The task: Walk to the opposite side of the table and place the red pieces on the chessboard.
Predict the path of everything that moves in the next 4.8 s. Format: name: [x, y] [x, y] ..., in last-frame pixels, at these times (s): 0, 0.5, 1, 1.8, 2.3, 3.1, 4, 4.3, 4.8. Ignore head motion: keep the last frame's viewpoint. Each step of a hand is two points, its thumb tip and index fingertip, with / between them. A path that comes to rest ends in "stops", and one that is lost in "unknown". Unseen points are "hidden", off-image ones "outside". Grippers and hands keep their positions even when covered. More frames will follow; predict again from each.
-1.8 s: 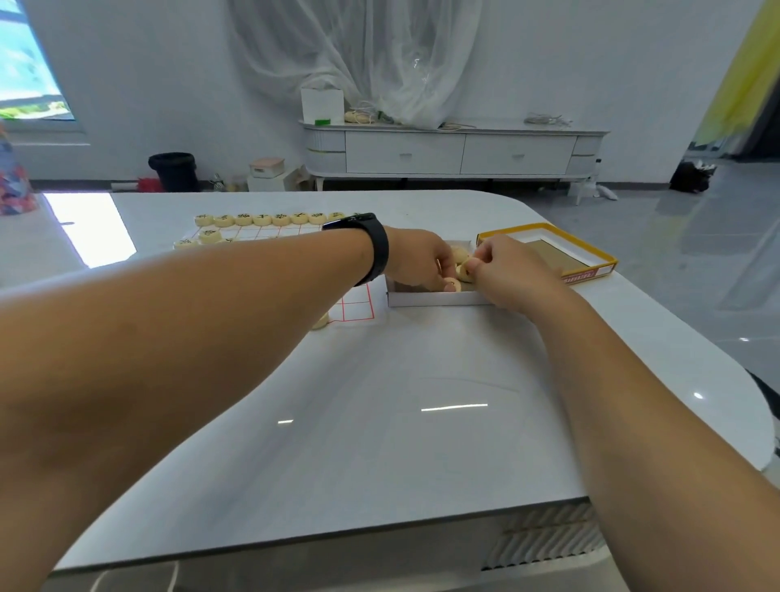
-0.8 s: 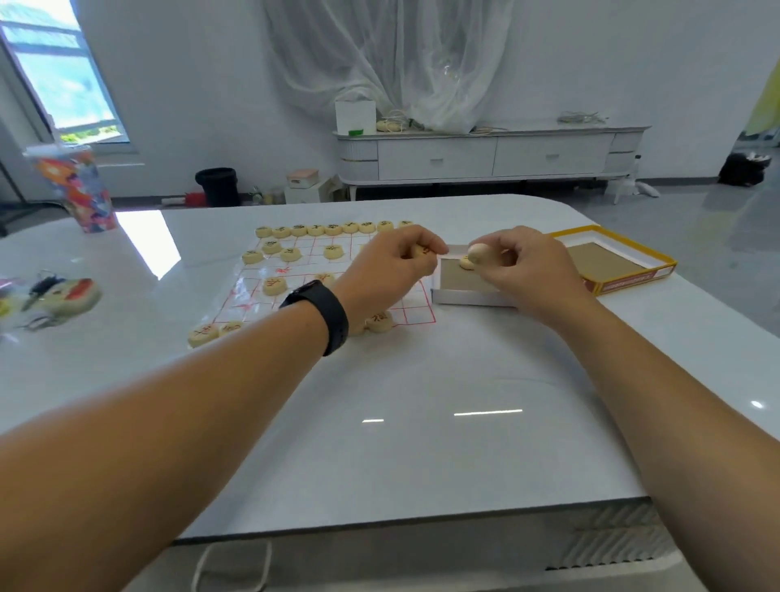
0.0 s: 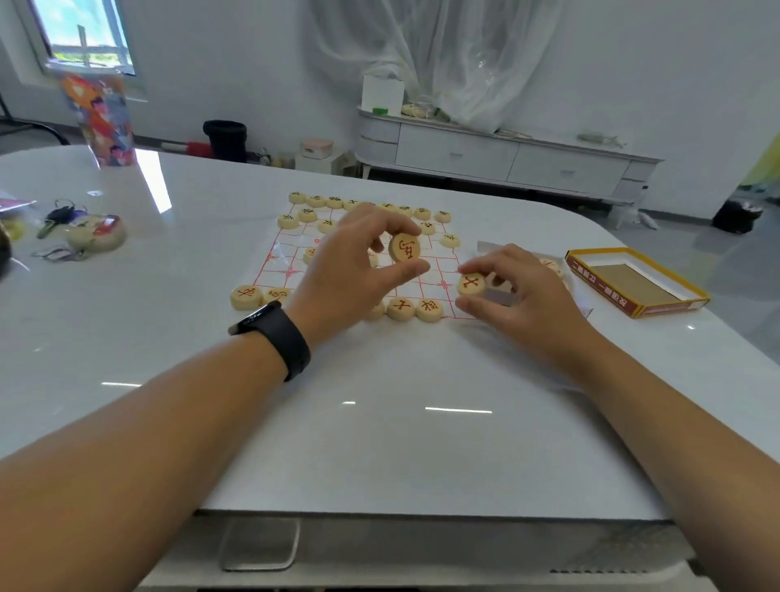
round wooden red horse piece: [405, 248] [378, 254] [381, 268] [294, 263] [309, 265] [344, 304] [459, 314] [453, 312] [447, 314]
round wooden red advisor piece: [470, 284] [443, 244] [447, 275] [352, 274] [343, 302] hidden hidden hidden hidden
left hand: [425, 265]/[415, 235] [393, 260]/[387, 227] [398, 278]/[370, 262] [306, 267]/[276, 256] [321, 278]/[286, 267] [344, 320]/[324, 269] [351, 298]/[339, 291] [352, 302]/[341, 301] [466, 278]/[458, 275]
right hand: [459, 301]/[459, 271] [434, 257]/[434, 229] [439, 284]/[451, 274] [335, 281]/[352, 269] [329, 313]/[342, 298] [341, 318]/[327, 283] [449, 325]/[460, 302] [446, 321]/[454, 294] [535, 219]/[530, 231]

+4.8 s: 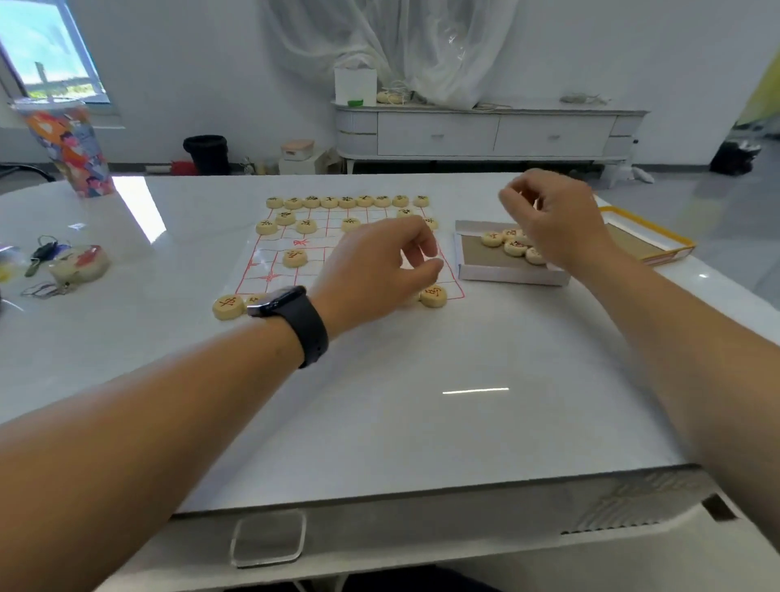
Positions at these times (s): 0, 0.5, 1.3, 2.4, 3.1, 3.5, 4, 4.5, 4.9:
round wooden red soldier piece: hidden [503, 240] [486, 232] [256, 239] [254, 257] stops
round wooden red soldier piece: hidden [541, 256] [539, 233] [339, 211] [327, 232] [354, 237] [391, 244] [399, 247] [397, 255]
left hand: [440, 258]/[433, 257] [502, 236]/[495, 229] [497, 231]/[490, 208] [265, 241]/[257, 224] [263, 252]/[247, 228] [253, 235]/[246, 224] [299, 251]/[309, 241] [300, 257]/[312, 247] [300, 258]/[312, 249]
right hand: [505, 191]/[504, 204] [539, 250]/[544, 247] [529, 229]/[541, 222] [336, 214]/[349, 194] [321, 235]/[334, 211] [348, 234]/[360, 214] [383, 242]/[395, 232] [392, 244]/[407, 236] [390, 251]/[407, 242]

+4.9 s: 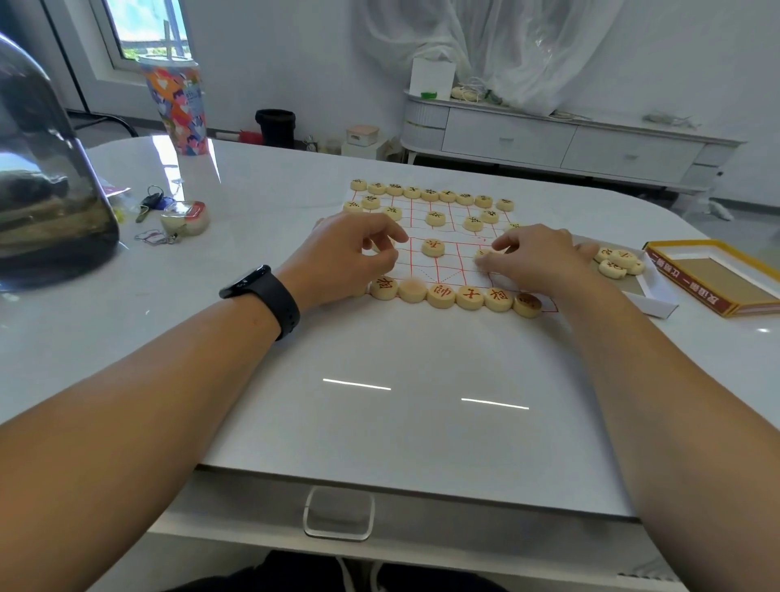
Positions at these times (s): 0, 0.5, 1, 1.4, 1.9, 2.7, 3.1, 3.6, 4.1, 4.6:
round wooden red cannon piece: hidden hidden hidden [608, 271] [604, 266] [501, 226] [498, 254] [513, 248] [514, 269] [514, 273]
round wooden red chariot piece: hidden hidden hidden [625, 266] [617, 262] [545, 269] [555, 303] [557, 309] stops
white cardboard box base: [622, 277] [622, 277] [622, 277] [622, 277] [622, 277] [622, 277] [622, 277] [622, 277] [606, 262] [611, 268]
left hand: [397, 245]/[407, 237] [449, 238]/[454, 238] [602, 248]/[589, 245] [626, 270]/[589, 262] [619, 270]/[593, 262] [521, 223]/[492, 213] [513, 255]/[490, 238] [535, 251]/[508, 236] [534, 274]/[511, 256] [537, 246]/[531, 232]
right hand: [478, 252]/[493, 244] [565, 207]/[556, 218] [639, 248]/[628, 246] [634, 255]/[631, 247] [617, 251]/[625, 259] [545, 268]/[547, 260] [559, 304]/[554, 290] [559, 277]/[549, 272] [572, 264]/[569, 265] [590, 268]/[603, 293]

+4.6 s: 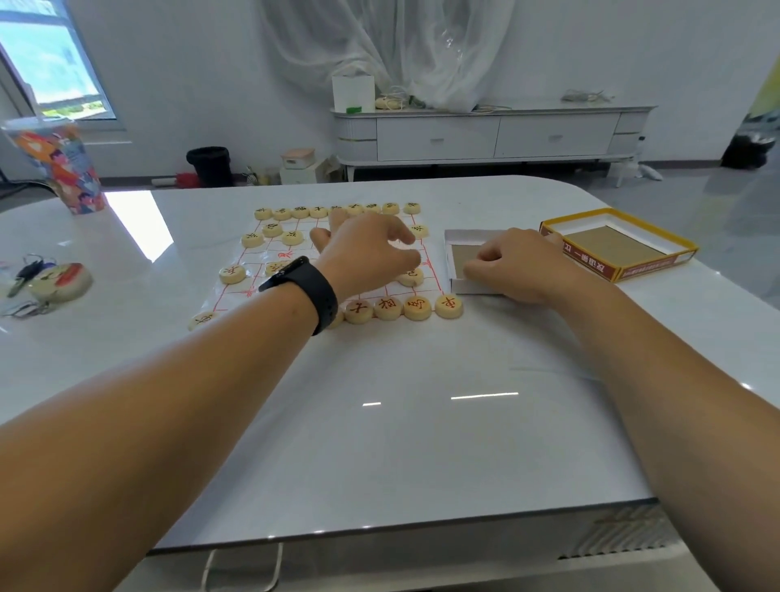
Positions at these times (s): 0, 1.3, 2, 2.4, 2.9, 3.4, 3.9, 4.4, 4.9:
round wooden red cannon piece: hidden [508, 253] [451, 230] [274, 217] [232, 262] [248, 270] [244, 272] [242, 277] [236, 282]
round wooden red soldier piece: hidden [528, 257] [497, 224] [379, 210] [376, 240] [431, 249] [414, 261] [406, 257] [424, 260]
white cardboard box base: [487, 258] [506, 266] stops
left hand: [417, 248]/[413, 235] [509, 250]/[501, 244] [464, 231]/[456, 214] [295, 222]/[286, 201] [248, 263]/[248, 238] [267, 270]/[263, 246] [261, 274]/[254, 251] [262, 277]/[252, 258] [256, 275]/[242, 268]
right hand: [474, 260]/[490, 282] [526, 253]/[525, 246] [492, 220]/[497, 209] [375, 222]/[383, 198] [370, 238]/[384, 223] [433, 241]/[436, 238] [416, 249]/[423, 248] [454, 247]/[403, 243] [457, 250]/[414, 209]

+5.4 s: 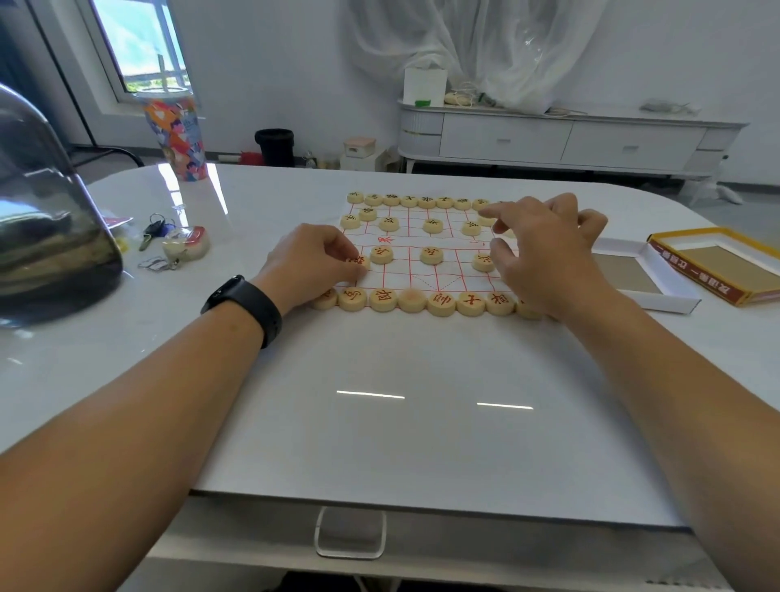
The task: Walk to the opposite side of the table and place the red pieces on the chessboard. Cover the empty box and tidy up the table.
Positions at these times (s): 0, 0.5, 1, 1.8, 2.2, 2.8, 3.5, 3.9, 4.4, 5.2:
white cardboard box base: [633, 275] [633, 275] [633, 275] [633, 275] [633, 275] [633, 275] [633, 275] [664, 279] [703, 307] [695, 336]
yellow printed box lid: [724, 265] [724, 265] [724, 265] [724, 265] [724, 265] [724, 265] [730, 258] [723, 262] outside [644, 271]
left hand: [367, 263]/[358, 258] [342, 223]/[346, 227] [471, 110]/[444, 130] outside unknown
right hand: [499, 233]/[483, 204] [490, 235]/[476, 216] [520, 112]/[528, 119] unknown

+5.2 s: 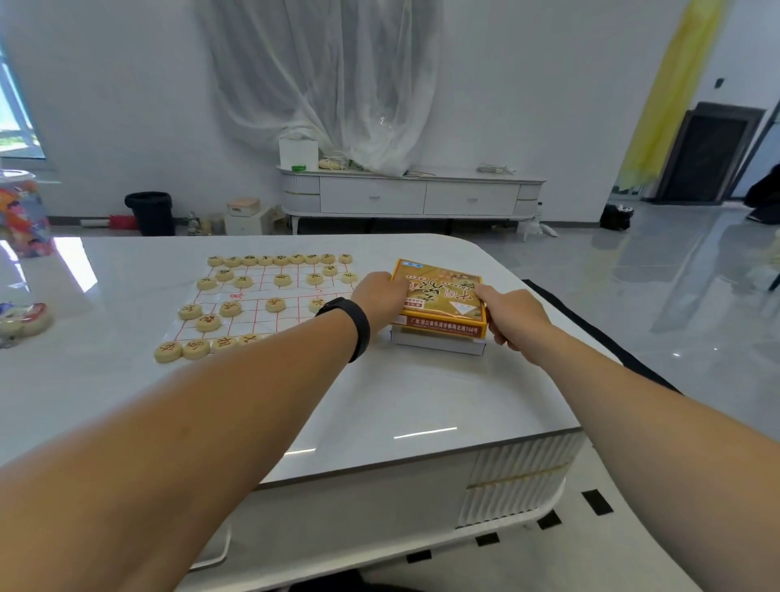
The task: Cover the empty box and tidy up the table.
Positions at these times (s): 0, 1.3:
yellow printed box lid: [440, 298] [443, 318]
left hand: [403, 277]/[406, 297] [420, 300]/[400, 308]
right hand: [482, 285]/[484, 322] [481, 299]/[486, 300]

